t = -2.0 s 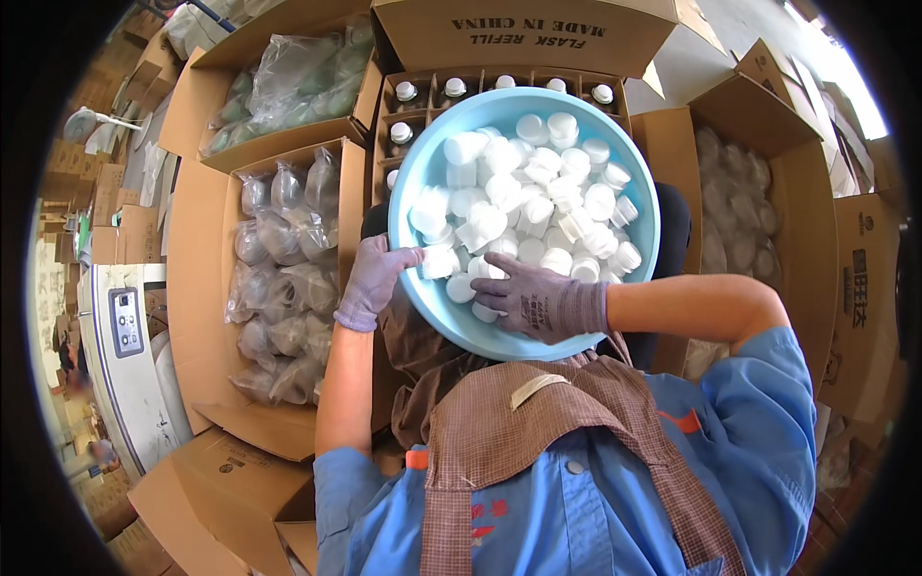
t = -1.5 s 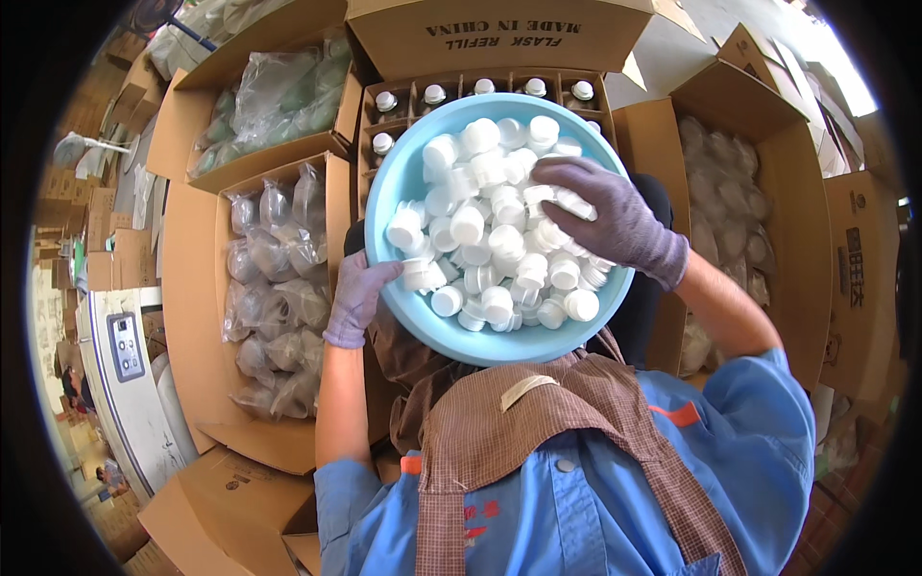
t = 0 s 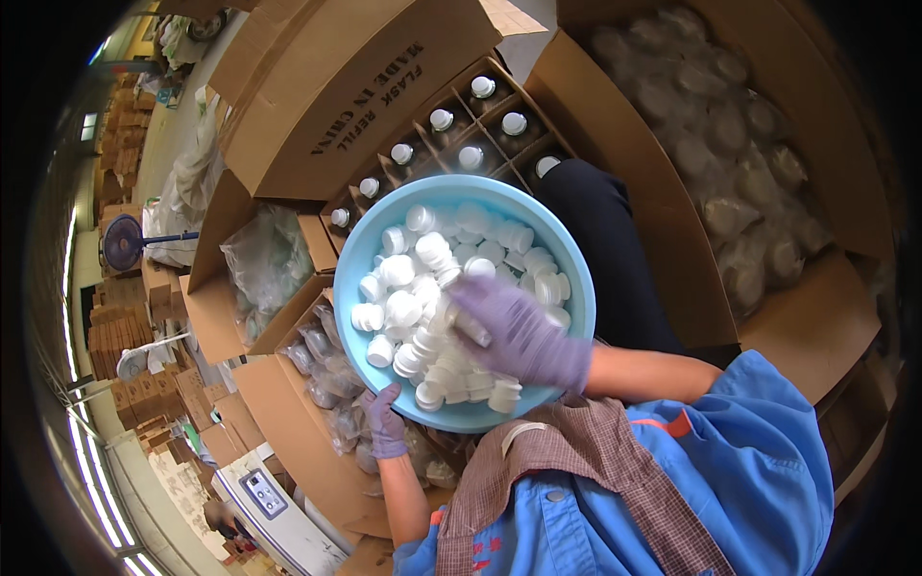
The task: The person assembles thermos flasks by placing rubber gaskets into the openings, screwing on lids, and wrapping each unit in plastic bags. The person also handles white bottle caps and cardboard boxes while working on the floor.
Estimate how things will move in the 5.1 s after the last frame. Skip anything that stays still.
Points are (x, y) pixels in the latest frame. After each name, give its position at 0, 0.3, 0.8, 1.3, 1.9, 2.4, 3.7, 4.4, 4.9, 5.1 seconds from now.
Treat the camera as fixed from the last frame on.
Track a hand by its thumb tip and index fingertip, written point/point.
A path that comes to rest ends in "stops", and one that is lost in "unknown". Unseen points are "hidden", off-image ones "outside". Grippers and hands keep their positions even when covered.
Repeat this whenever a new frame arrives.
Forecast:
blue basin of white caps: (464, 304) (471, 301) (468, 303) (471, 300) (479, 293) (474, 286) (382, 421) (396, 290) (436, 229) (441, 234)
left hand: (391, 388)/(394, 373) (394, 384)/(396, 370) (393, 386)/(396, 374) (394, 381)/(397, 365) (405, 369)/(407, 357) (412, 361)/(418, 353) (386, 501)/(387, 480) (388, 393)/(388, 378) (395, 311)/(371, 319) (384, 274)/(355, 278)
right hand: (459, 334)/(450, 296) (493, 280)/(518, 225) (436, 327)/(450, 257) (465, 410)/(425, 388) (480, 333)/(458, 329) (508, 346)/(497, 342) (462, 391)/(452, 384) (479, 255)/(480, 248) (456, 191)/(465, 150) (447, 201)/(475, 170)

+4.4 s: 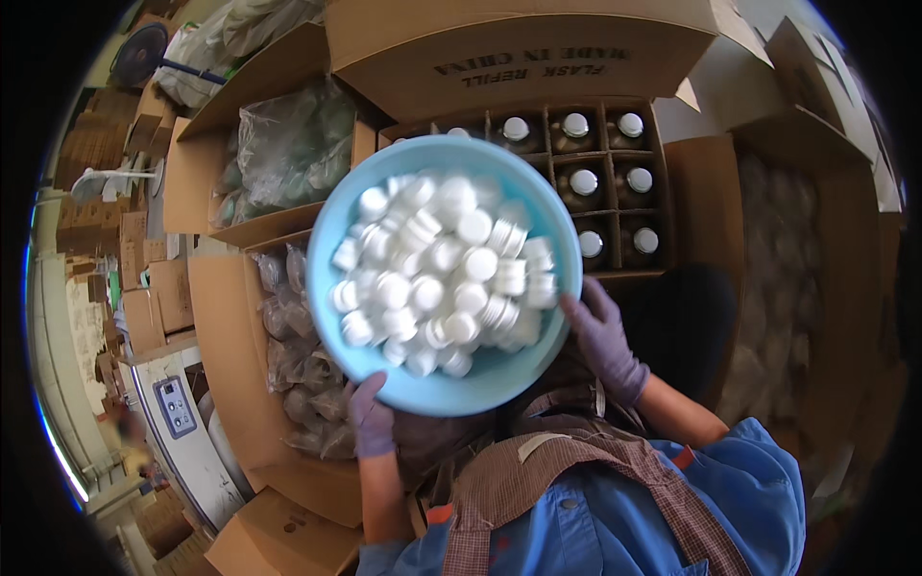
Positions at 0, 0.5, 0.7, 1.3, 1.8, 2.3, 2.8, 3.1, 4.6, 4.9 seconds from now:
blue basin of white caps: (444, 275) (518, 236) (516, 240) (532, 229) (520, 232) stops
left hand: (376, 374)/(377, 354) (417, 288)/(382, 280) (428, 244)/(388, 228) (397, 249)/(372, 236) (401, 264)/(374, 236) (417, 244)/(419, 233) (433, 238)/(433, 229) (432, 238)/(430, 234) (419, 243)/(421, 233) (419, 250)/(418, 239)
right hand: (564, 298)/(558, 285) (562, 213)/(593, 179) (543, 214)/(575, 195) (449, 253)/(482, 199) (452, 318)/(433, 287) (465, 283)/(451, 272) (536, 271)/(520, 257) (497, 291)/(494, 281) (468, 273)/(477, 215) (564, 204)/(604, 190)

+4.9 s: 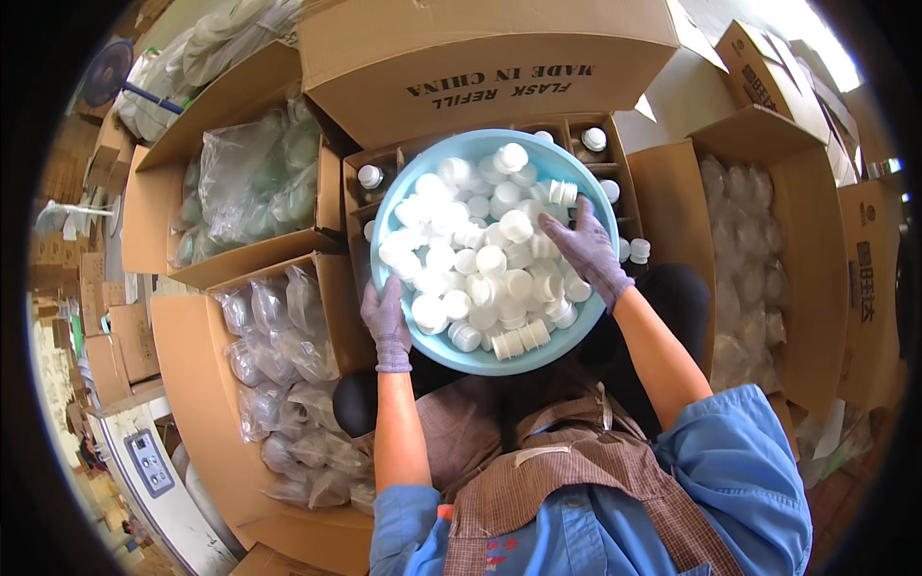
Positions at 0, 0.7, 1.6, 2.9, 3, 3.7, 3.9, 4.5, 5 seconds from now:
white bottle cap: (635, 251) (635, 251) (558, 337) hidden hidden hidden hidden hidden hidden
left hand: (394, 279)/(391, 267) (374, 275)/(370, 264) (331, 288)/(324, 282) (552, 452)/(558, 441) (554, 454)/(560, 444) (569, 462)/(576, 455) (563, 469)/(572, 460) (568, 477)/(577, 468) (565, 470)/(572, 461)
right hand: (540, 219)/(574, 204) (595, 227)/(599, 201) (562, 366)/(563, 329) (559, 502)/(548, 488) (560, 490)/(551, 473) (571, 474)/(560, 454) (576, 483)/(566, 464) (585, 494)/(576, 468) (575, 493)/(567, 470)

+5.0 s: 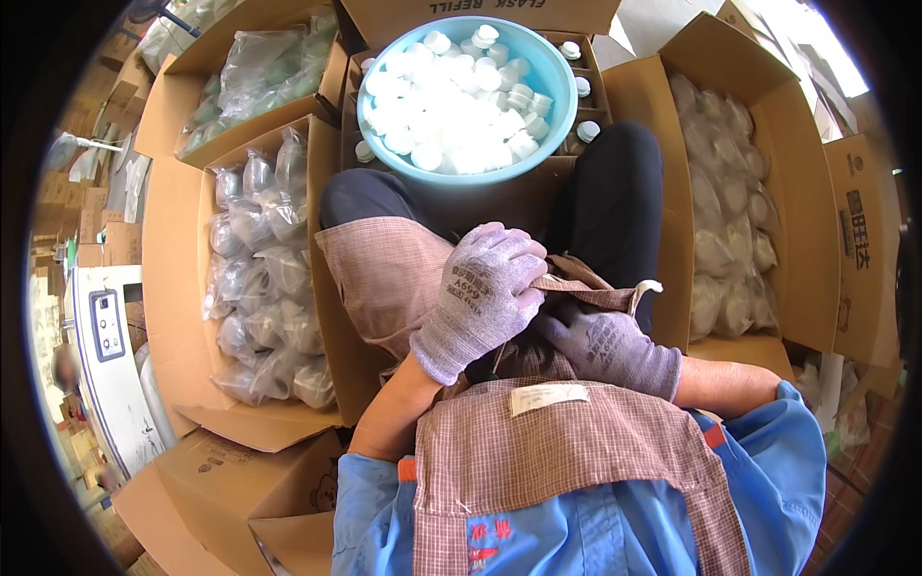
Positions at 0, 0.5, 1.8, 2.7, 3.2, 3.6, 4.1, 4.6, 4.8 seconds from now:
small dark snips: hidden hidden hidden hidden hidden hidden hidden (541, 125) (528, 99)
left hand: (533, 289)/(540, 272) (547, 290)/(550, 278) (563, 294)/(559, 279) (533, 290)/(536, 287) (552, 326)/(551, 291) (542, 318)/(546, 293) (518, 307)/(534, 274) (448, 221)/(456, 211) (417, 172)/(428, 181)
right hand: (549, 347)/(538, 312) (544, 332)/(534, 319) (550, 314)/(530, 296) (553, 326)/(539, 314) (549, 315)/(536, 296) (556, 320)/(535, 304) (540, 321)/(523, 304) (542, 120)/(539, 127) (526, 114)/(533, 91)

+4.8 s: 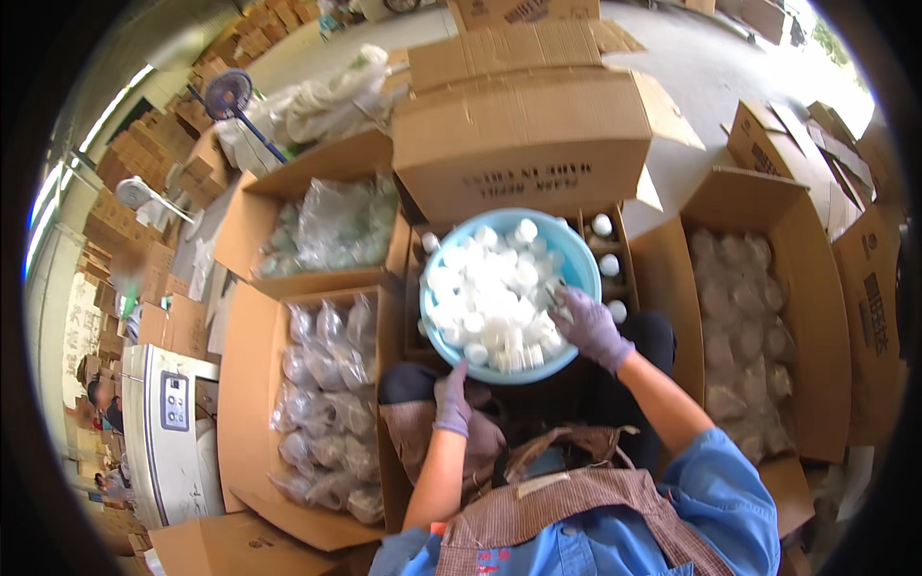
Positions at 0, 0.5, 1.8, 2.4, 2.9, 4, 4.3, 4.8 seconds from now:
blue basin of white caps: (510, 295) (505, 303) (542, 113) stops
small dark snips: (555, 297) (580, 305) hidden hidden hidden hidden hidden hidden
large carton of bagged beige flask parts: (743, 338) (743, 338) (743, 338) (743, 338) (743, 338) (718, 338) (719, 327) (720, 325)
left hand: (463, 358)/(472, 362) (443, 378)/(447, 369) (493, 425)/(475, 430) (513, 379)/(509, 361) (611, 310)/(620, 290) (669, 476)/(693, 490) (668, 462)/(700, 469) (668, 457)/(701, 449)
right hand: (552, 315)/(558, 292) (644, 328)/(645, 314) (528, 454)/(536, 440) (709, 415)/(713, 406) (743, 518)/(744, 525) unknown

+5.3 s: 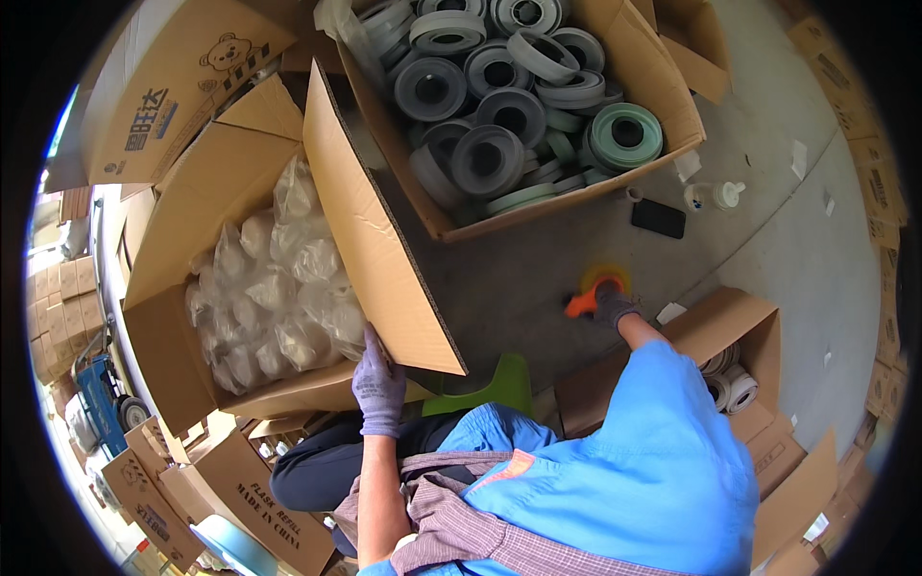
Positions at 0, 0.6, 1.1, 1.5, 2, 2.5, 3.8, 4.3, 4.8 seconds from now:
orange tape dispenser: (598, 294) (589, 322) stops
black smartphone: (658, 217) (658, 217) (648, 215) (650, 216) (637, 222) (648, 247) (581, 340) stops
cardboard box of gray and green rings: (521, 108) (521, 108) (521, 108) (521, 108) (521, 108) (521, 108) (501, 99) (504, 70) (499, 68)
large carton of bagged beige flask parts: (277, 288) (271, 290) (272, 281) (265, 294) (267, 301) (275, 295) (278, 273) (275, 273) (291, 274)
left hand: (390, 358)/(366, 323) (391, 367)/(362, 330) (388, 365)/(362, 325) (383, 365)/(360, 325) (385, 364)/(360, 330) (390, 363)/(362, 324) (410, 340)/(374, 311) (408, 331)/(377, 297) (456, 307)/(453, 275)
right hand: (588, 301)/(594, 272) (605, 266)/(614, 246) (655, 226)/(663, 199) (666, 232)/(664, 205) (641, 238)/(649, 216) (638, 266)/(657, 242) (428, 212)/(462, 173) (475, 199)/(489, 193) (515, 176)/(533, 165)

